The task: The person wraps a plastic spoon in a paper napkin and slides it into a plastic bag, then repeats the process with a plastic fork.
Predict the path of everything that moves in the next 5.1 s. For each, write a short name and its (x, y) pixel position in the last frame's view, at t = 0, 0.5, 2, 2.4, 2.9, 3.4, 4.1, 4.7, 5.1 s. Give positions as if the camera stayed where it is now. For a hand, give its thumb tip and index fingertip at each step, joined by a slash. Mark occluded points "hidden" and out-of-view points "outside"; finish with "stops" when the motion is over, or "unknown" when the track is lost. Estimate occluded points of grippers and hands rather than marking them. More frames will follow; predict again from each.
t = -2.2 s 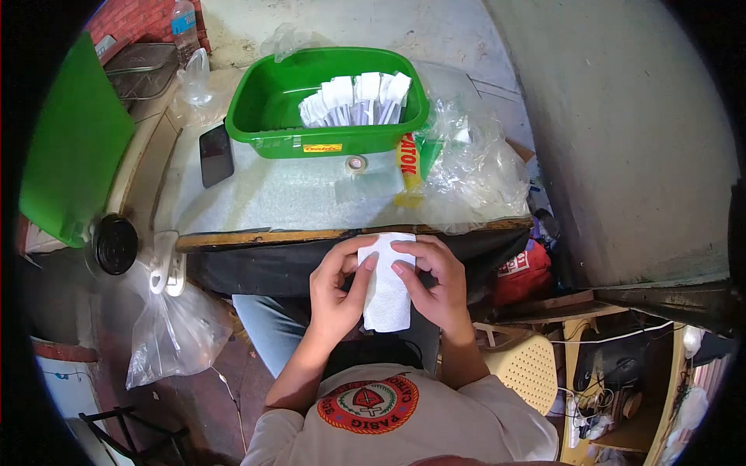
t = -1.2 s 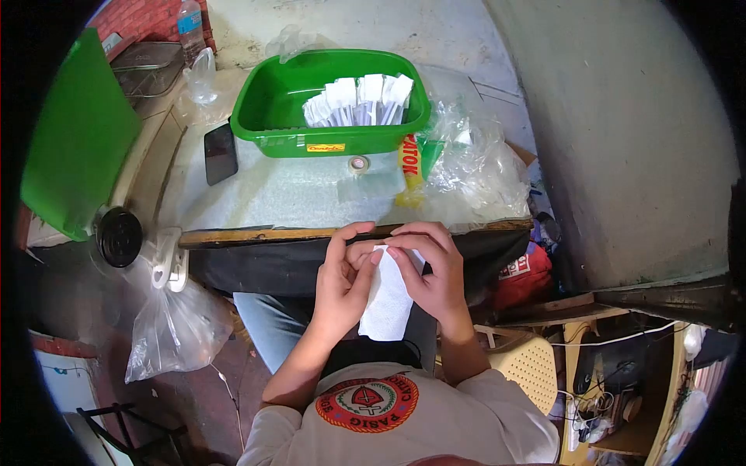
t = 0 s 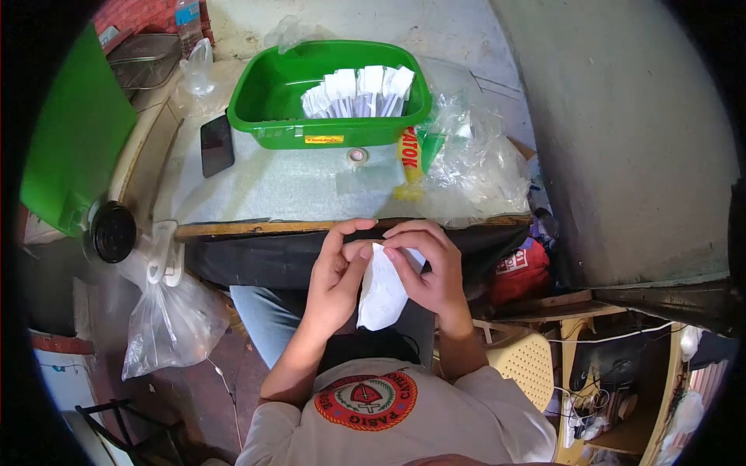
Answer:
white paper napkin: (384, 289) (388, 283) (381, 291) (381, 308) (378, 299) (367, 281) (367, 262) (371, 266) (371, 269)
left hand: (369, 251)/(370, 222) (369, 255)/(370, 227) (366, 275)/(369, 265) (363, 279)/(368, 274) (362, 271)/(365, 265) (360, 252)/(362, 244) (357, 249)/(359, 237) stops
right hand: (389, 249)/(393, 242) (389, 250)/(391, 242) (381, 265)/(381, 260) (381, 274)/(380, 268) (377, 252)/(372, 242) (378, 240)/(376, 227) (377, 243)/(373, 234) (379, 242)/(378, 230) (379, 252)/(384, 243)

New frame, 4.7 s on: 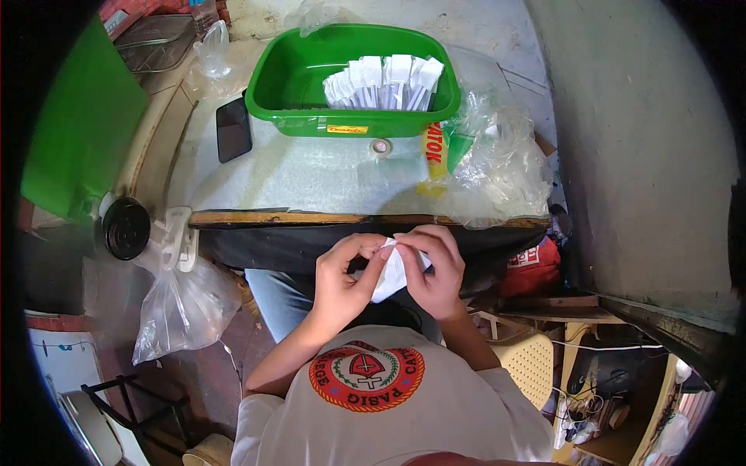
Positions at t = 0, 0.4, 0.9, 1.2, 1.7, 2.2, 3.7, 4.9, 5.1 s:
white paper napkin: (393, 270) (392, 273) (391, 264) (392, 263) (397, 255) (395, 247) (389, 230) stops
left hand: (383, 251)/(383, 243) (384, 249)/(385, 243) (368, 235)/(366, 222) (361, 238)/(357, 229) (375, 251)/(382, 228) (374, 248)/(377, 221) (382, 257)/(366, 205) (384, 258)/(359, 201) (383, 257)/(357, 199)
right hand: (402, 247)/(403, 236) (401, 256)/(407, 247) (403, 245)/(400, 236) (416, 234)/(408, 233) (420, 223)/(413, 224) (410, 236)/(407, 222) (407, 250)/(412, 223) (412, 241)/(419, 217) (412, 240)/(416, 220)

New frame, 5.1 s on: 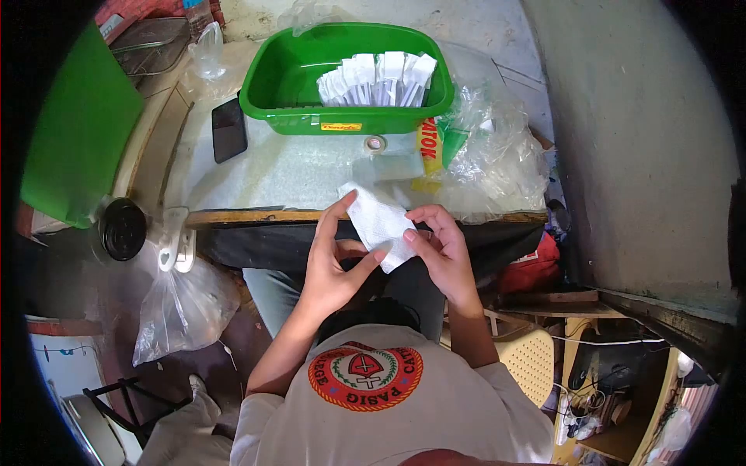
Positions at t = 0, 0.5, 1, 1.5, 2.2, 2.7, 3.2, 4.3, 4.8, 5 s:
white paper napkin: (380, 225) (379, 223) (380, 217) (388, 218) (392, 221) (390, 227) (391, 230) (395, 226) (400, 232) (400, 233)
left hand: (378, 252)/(350, 195) (378, 250)/(353, 198) (377, 243)/(350, 194) (383, 247)/(361, 194) (392, 251)/(361, 201) (391, 257)/(361, 207) (390, 261)/(363, 210) (396, 261)/(374, 206) (392, 263)/(375, 203) (391, 266)/(375, 205)
right hand: (406, 235)/(410, 215) (408, 234)/(407, 219) (400, 247)/(405, 230) (406, 246)/(405, 230) (408, 261)/(399, 223) (430, 249)/(416, 220) (429, 253)/(426, 218) (421, 249)/(409, 231) (422, 250)/(411, 238) (420, 253)/(406, 232)

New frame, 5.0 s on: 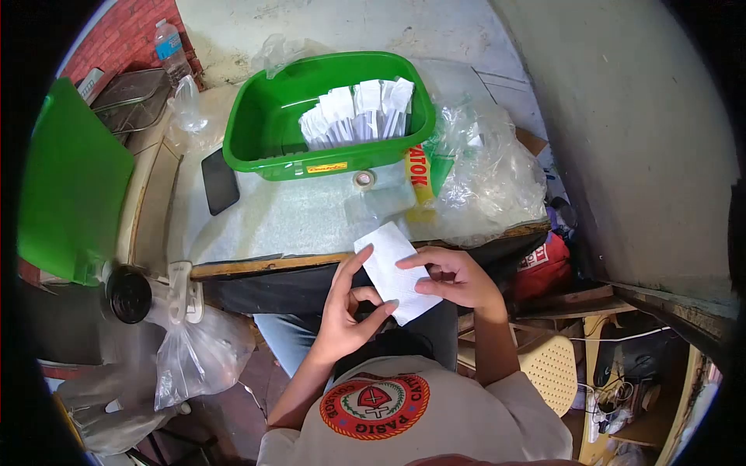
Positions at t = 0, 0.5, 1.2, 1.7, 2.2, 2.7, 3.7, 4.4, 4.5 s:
white paper napkin: (395, 273) (403, 285) (404, 291) (403, 290) (392, 274) (396, 279) (401, 271) (389, 269) (387, 268)
left hand: (391, 306)/(366, 249) (396, 319)/(380, 260) (393, 322)/(380, 263) (391, 322)/(374, 258) (385, 307)/(362, 246) (385, 311)/(362, 248) (373, 289)/(358, 256) (376, 293)/(379, 270) (371, 285)/(378, 266)
right hand: (418, 290)/(402, 271) (416, 294)/(403, 274) (418, 286)/(406, 263) (420, 284)/(415, 230) (415, 284)/(406, 275) (426, 301)/(410, 269) (410, 289)/(400, 253) (387, 317)/(365, 270) (387, 319)/(369, 271)

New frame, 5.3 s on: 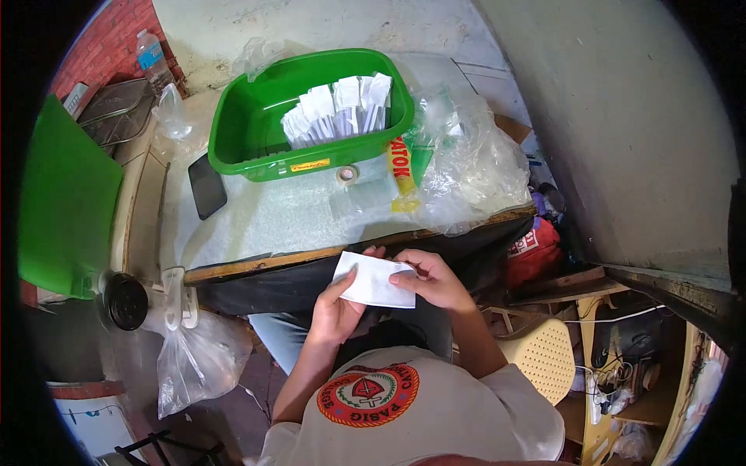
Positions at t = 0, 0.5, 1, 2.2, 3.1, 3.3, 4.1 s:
white paper napkin: (375, 281) (381, 295) (358, 293) (348, 316) (351, 317) (351, 318) (357, 317)
clear plastic bag of cutlery: (462, 165) (462, 165) (456, 169) (448, 180) stops
left hand: (349, 269)/(366, 248) (354, 279)/(377, 271) (330, 284)/(349, 277) (343, 308)/(350, 308) (344, 308)/(352, 309) (344, 308)/(353, 311) (349, 310)/(358, 305)
right hand: (393, 281)/(392, 271) (398, 293)/(396, 282) (453, 194)/(452, 184) (455, 206)/(458, 199) (465, 189)/(469, 185) (470, 187)/(470, 185) (453, 172)/(454, 166)

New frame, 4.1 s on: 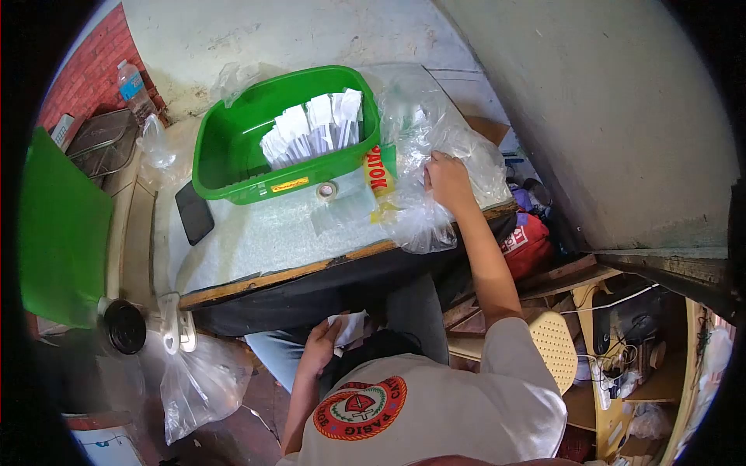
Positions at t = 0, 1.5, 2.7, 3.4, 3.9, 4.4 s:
white paper napkin: (349, 329) (341, 296) (338, 309) (347, 318) (355, 324) (363, 324)
white plastic spoon: hidden (405, 267) (354, 295) (361, 298) stops
left hand: (340, 322)/(349, 316) (316, 295)/(331, 280) (318, 308)/(329, 301) (326, 317)/(337, 305) (336, 321)/(334, 302) (353, 312)/(354, 300)
right hand: (429, 177)/(429, 171) (444, 285)/(437, 278) (359, 301)/(364, 301) (365, 309)/(365, 313) (368, 311)/(369, 313) (369, 311)/(374, 311)

